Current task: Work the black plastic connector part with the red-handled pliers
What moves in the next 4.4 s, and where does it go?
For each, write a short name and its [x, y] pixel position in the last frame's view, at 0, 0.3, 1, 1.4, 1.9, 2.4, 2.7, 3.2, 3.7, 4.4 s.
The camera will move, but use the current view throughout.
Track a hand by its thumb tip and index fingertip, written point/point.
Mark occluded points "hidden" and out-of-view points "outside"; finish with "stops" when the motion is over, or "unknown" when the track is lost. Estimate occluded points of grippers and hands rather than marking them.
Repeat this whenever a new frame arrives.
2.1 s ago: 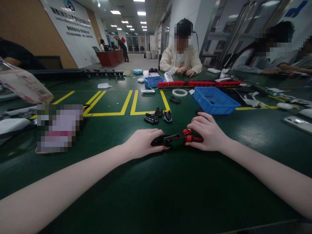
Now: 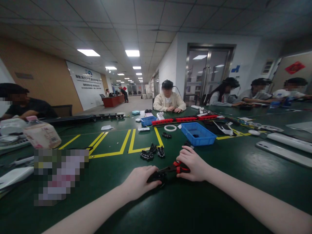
right hand: [177, 177]/[177, 164] [177, 174]/[176, 161] [177, 175]/[177, 163] [177, 176]/[178, 163] [181, 173]/[178, 164] [181, 173]/[177, 164] [180, 174]/[178, 165] [179, 173]/[177, 162] [181, 163]/[177, 155] [180, 166]/[175, 163]

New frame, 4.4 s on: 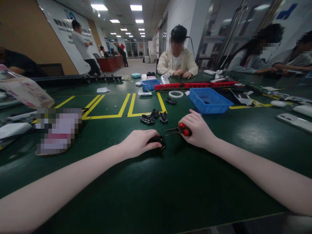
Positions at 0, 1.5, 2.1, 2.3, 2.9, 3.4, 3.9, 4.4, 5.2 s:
red-handled needle-nose pliers: [180, 129] [179, 134] [179, 134] [179, 134] [179, 134] [179, 135] [179, 135] [179, 136] [181, 132]
left hand: [161, 144]/[159, 139] [162, 147]/[163, 134] [161, 148]/[165, 136] [161, 148]/[165, 136] [161, 147]/[163, 137] stops
right hand: [184, 132]/[179, 128] [181, 137]/[181, 135] [182, 137]/[181, 136] [182, 137]/[181, 136] [182, 138]/[182, 136] [182, 138]/[182, 137] [183, 139]/[182, 137] [182, 138]/[182, 137] [183, 135]/[180, 129]

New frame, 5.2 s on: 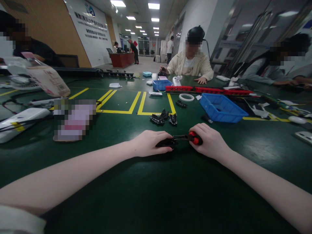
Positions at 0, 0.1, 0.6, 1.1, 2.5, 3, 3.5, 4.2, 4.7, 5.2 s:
red-handled needle-nose pliers: [191, 137] [191, 138] [189, 140] [189, 140] [189, 141] [190, 141] [190, 134] [193, 138] [196, 132] [188, 135]
black plastic connector part: [166, 143] [165, 143] [165, 143] [165, 144] [167, 145] [165, 145] [168, 145] [165, 139] [162, 138] [162, 136]
left hand: [171, 151]/[173, 141] [171, 151]/[173, 141] [171, 152]/[175, 141] [171, 151]/[175, 140] [171, 151]/[174, 141] [171, 152]/[177, 136] [171, 151]/[179, 139] [168, 144]/[173, 134] [167, 143]/[170, 137] [170, 142]/[167, 139]
right hand: [192, 140]/[190, 134] [192, 140]/[190, 135] [192, 141]/[191, 139] [192, 142]/[192, 140] [192, 145]/[192, 144] [191, 145]/[188, 140] [188, 139]/[188, 131] [199, 146]/[194, 129] [202, 139]/[202, 125] [190, 142]/[191, 133]

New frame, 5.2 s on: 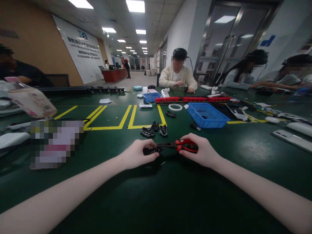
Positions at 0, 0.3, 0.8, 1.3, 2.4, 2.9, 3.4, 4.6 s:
left hand: [159, 155]/[157, 153] [161, 157]/[157, 154] [160, 157]/[158, 152] [161, 158]/[163, 148] [158, 161]/[166, 146] [159, 161]/[166, 148] [157, 154]/[160, 152] [159, 156]/[161, 151]

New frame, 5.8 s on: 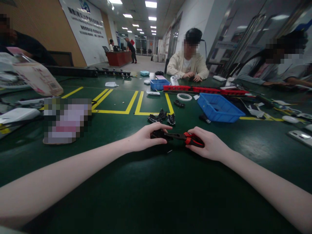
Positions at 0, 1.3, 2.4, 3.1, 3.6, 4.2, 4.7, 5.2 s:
left hand: [166, 141]/[172, 130] [167, 140]/[168, 133] [167, 141]/[168, 133] [168, 143]/[169, 133] [168, 143]/[170, 132] [167, 142]/[172, 130] [166, 142]/[171, 131] [165, 141]/[168, 137]
right hand: [188, 146]/[187, 136] [189, 140]/[189, 128] [189, 142]/[189, 130] [189, 143]/[190, 130] [189, 144]/[190, 133] stops

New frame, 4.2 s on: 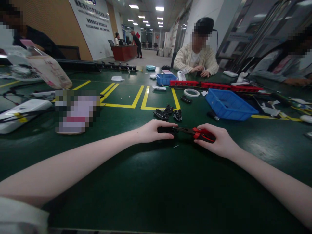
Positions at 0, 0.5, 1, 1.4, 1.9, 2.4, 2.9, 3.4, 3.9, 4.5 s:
left hand: [174, 137]/[179, 126] [172, 137]/[178, 126] [172, 135]/[175, 132] [172, 136]/[175, 133] [172, 141]/[176, 128] [173, 142]/[173, 133] [175, 140]/[173, 133] [176, 143]/[176, 132] [176, 145]/[176, 133] [175, 143]/[180, 132]

